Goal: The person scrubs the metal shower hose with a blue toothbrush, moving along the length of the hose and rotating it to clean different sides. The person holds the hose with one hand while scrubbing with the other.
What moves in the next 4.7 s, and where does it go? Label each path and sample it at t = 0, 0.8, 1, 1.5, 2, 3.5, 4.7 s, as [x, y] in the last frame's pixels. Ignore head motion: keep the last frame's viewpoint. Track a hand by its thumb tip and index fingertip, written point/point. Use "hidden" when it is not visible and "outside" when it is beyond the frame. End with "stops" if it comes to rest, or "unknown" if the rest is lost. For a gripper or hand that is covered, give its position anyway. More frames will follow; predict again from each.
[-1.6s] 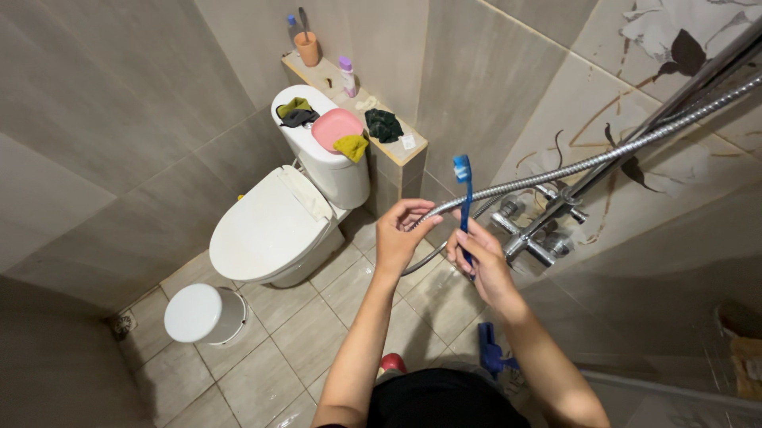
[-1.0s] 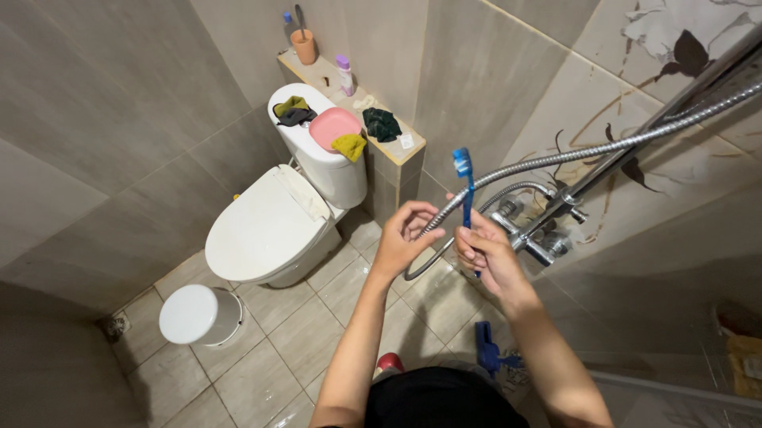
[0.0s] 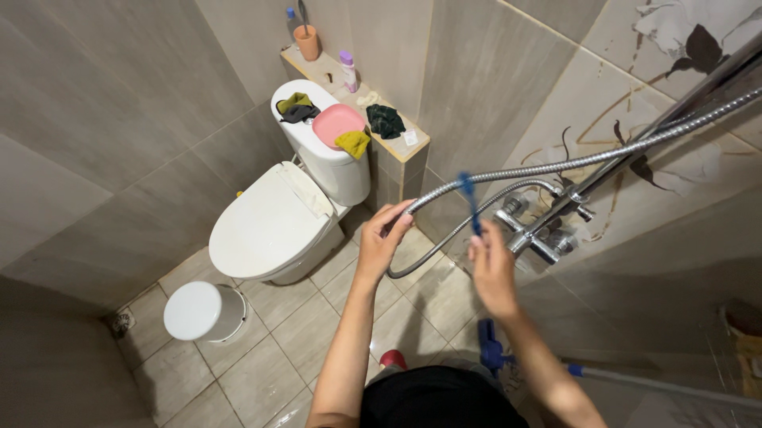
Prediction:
blue toothbrush: [474, 214] [430, 229] [462, 216] [438, 223] [437, 221] [477, 202] [453, 227]
metal shower hose: [433, 194] [424, 198] [420, 198] [421, 200] [436, 183] [422, 179] [423, 184]
left hand: [412, 218]/[415, 203] [401, 220]/[398, 199] [397, 220]/[393, 199] [402, 217]/[396, 198] [407, 205]/[407, 191] [385, 205]/[399, 198] [393, 207]/[389, 206]
right hand: [473, 240]/[469, 226] [443, 259]/[438, 243] [459, 244]/[455, 231] [446, 255]/[443, 235] [447, 249]/[442, 230] [472, 226]/[464, 209] [460, 241]/[444, 230]

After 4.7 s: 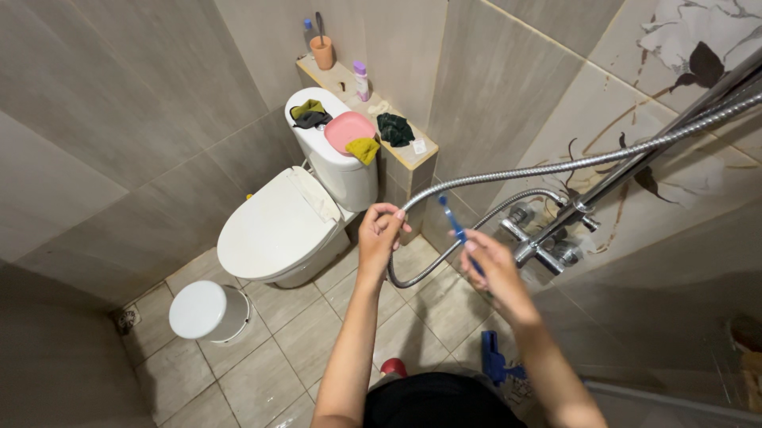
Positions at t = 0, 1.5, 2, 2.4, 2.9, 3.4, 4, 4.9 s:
blue toothbrush: [460, 233] [442, 234] [481, 202] [475, 203] [512, 199] [494, 208] [435, 234] [457, 215]
metal shower hose: [431, 190] [440, 201] [447, 215] [460, 226] [461, 223] [458, 212] [442, 188] [431, 195]
left hand: [401, 212]/[398, 210] [415, 217]/[407, 206] [431, 228]/[426, 215] [439, 235]/[444, 225] [444, 236]/[441, 218] [419, 230]/[438, 210] [409, 212]/[402, 198] [411, 213]/[408, 203]
right hand: [467, 247]/[451, 236] [459, 269]/[453, 230] [477, 233]/[478, 210] [460, 232]/[460, 219] [485, 227]/[483, 216] [495, 228]/[486, 206] [446, 260]/[445, 226] [461, 247]/[464, 207]

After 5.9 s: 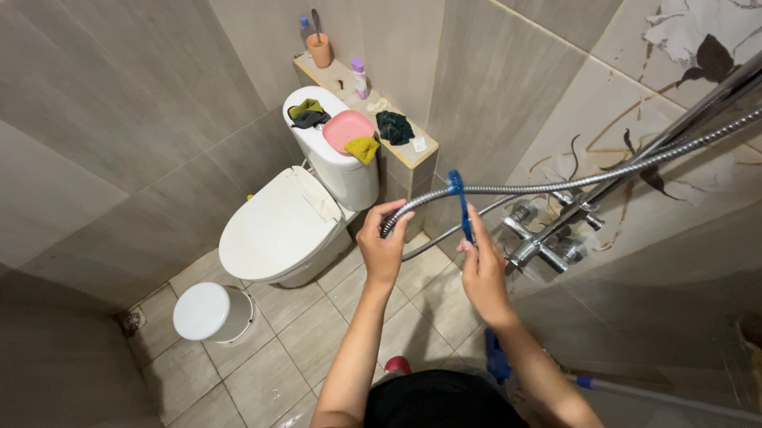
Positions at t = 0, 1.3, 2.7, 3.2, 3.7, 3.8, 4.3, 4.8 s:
blue toothbrush: [464, 212] [444, 219] [415, 256] [413, 254] [441, 246] [453, 238] [423, 241] [443, 231]
metal shower hose: [429, 196] [422, 190] [412, 201] [413, 202] [409, 203] [407, 202] [420, 200] [419, 209]
left hand: [409, 213]/[399, 202] [391, 205]/[407, 215] [379, 220]/[383, 225] [383, 220]/[384, 222] [385, 223]/[380, 214] [384, 222]/[377, 213] [397, 220]/[386, 212] [406, 221]/[394, 212]
right hand: [467, 246]/[471, 206] [450, 250]/[449, 215] [426, 264]/[406, 258] [424, 262]/[406, 259] [456, 265]/[441, 254] [464, 265]/[455, 241] [436, 271]/[428, 230] [456, 265]/[449, 226]

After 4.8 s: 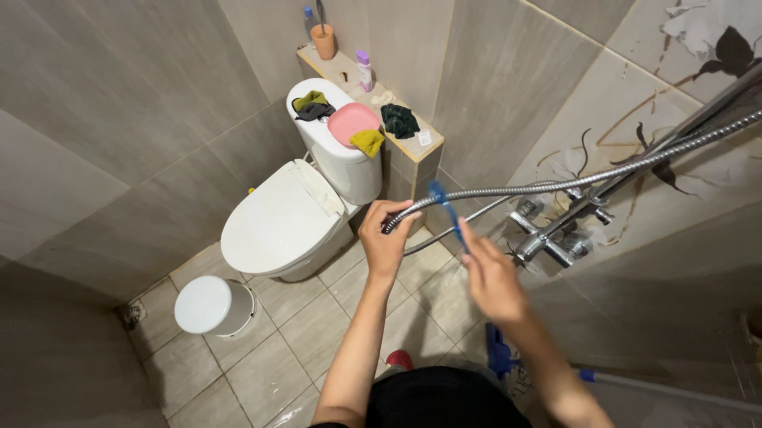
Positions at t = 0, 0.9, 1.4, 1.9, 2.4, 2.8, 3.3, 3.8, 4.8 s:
blue toothbrush: [455, 224] [448, 207] [458, 200] [491, 200] [459, 226] [475, 218] [482, 224] [479, 247] [483, 244]
metal shower hose: [431, 201] [436, 209] [441, 213] [460, 214] [460, 191] [447, 198] [478, 192] [479, 202] [486, 214]
left hand: [418, 213]/[406, 204] [430, 218]/[424, 204] [442, 221]/[436, 206] [441, 229]/[444, 216] [432, 212]/[435, 201] [426, 218]/[429, 207] [440, 221]/[443, 207] [450, 230]/[454, 214] [445, 242]/[446, 221]
right hand: [467, 258]/[461, 218] [447, 221]/[452, 198] [461, 216]/[462, 199] [488, 214]/[497, 198] [475, 248]/[468, 215] [483, 246]/[482, 209] [496, 253]/[489, 216] [503, 272]/[486, 237] [498, 276]/[491, 237]

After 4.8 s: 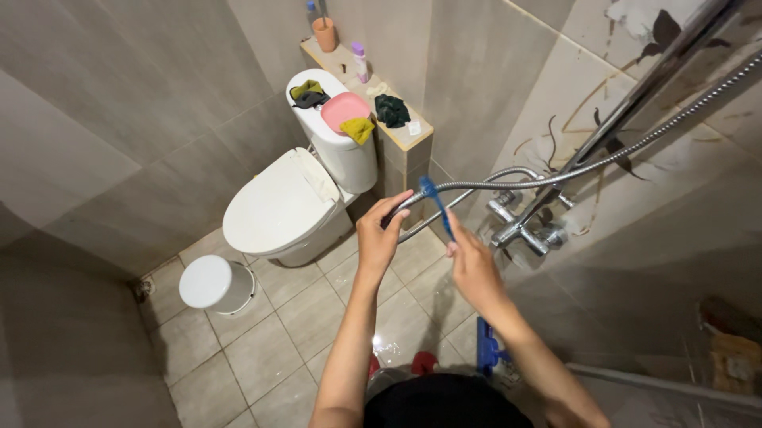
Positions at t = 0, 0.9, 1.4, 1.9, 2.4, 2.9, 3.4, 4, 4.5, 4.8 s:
blue toothbrush: [444, 216] [400, 220] [377, 213] [383, 210] [385, 228] [389, 228] [412, 231] [425, 228] [407, 209] [382, 215]
metal shower hose: [445, 187] [375, 196] [356, 193] [360, 189] [383, 177] [386, 179] [399, 178] [395, 175] [377, 184] [351, 189]
left hand: [406, 213]/[407, 192] [350, 206]/[352, 194] [346, 201]/[347, 189] [354, 197]/[352, 184] [358, 192]/[359, 184] [361, 193]/[361, 187] [378, 194]/[376, 188] [371, 190]/[377, 194] [351, 195]/[363, 204] [331, 195]/[345, 200]
right hand: [457, 247]/[451, 209] [406, 251]/[406, 212] [386, 245]/[383, 206] [392, 245]/[392, 206] [395, 234]/[381, 225] [401, 234]/[384, 228] [419, 234]/[404, 226] [430, 245]/[425, 231] [406, 231]/[410, 211] [386, 235]/[386, 216]

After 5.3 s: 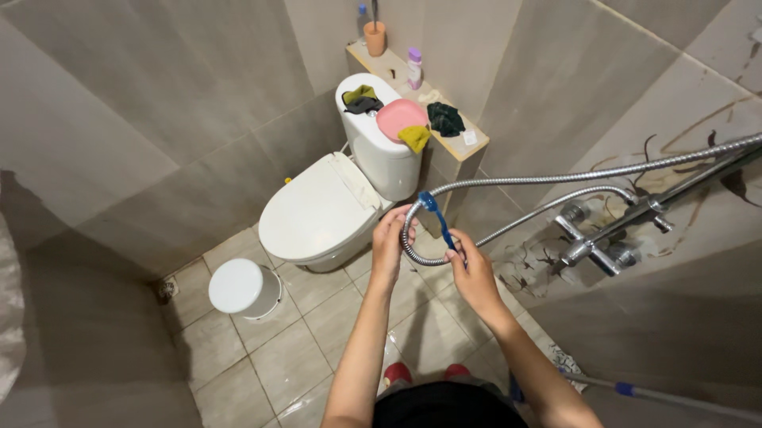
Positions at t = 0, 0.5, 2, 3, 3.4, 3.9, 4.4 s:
blue toothbrush: [444, 228] [497, 235] [578, 250] [510, 248] [534, 242] [525, 247] [539, 238]
metal shower hose: [412, 213] [447, 201] [547, 214] [520, 218] [521, 219] [529, 212] [504, 213]
left hand: [401, 215]/[413, 206] [441, 215]/[446, 191] [527, 221]/[537, 219] [501, 228]/[502, 214] [514, 228]/[516, 215] [504, 218]/[511, 218] [484, 219]/[503, 217]
right hand: [450, 250]/[449, 230] [471, 260]/[481, 240] [579, 282]/[583, 256] [520, 280]/[520, 255] [536, 276]/[536, 255] [537, 277]/[535, 257] [550, 266]/[545, 244]

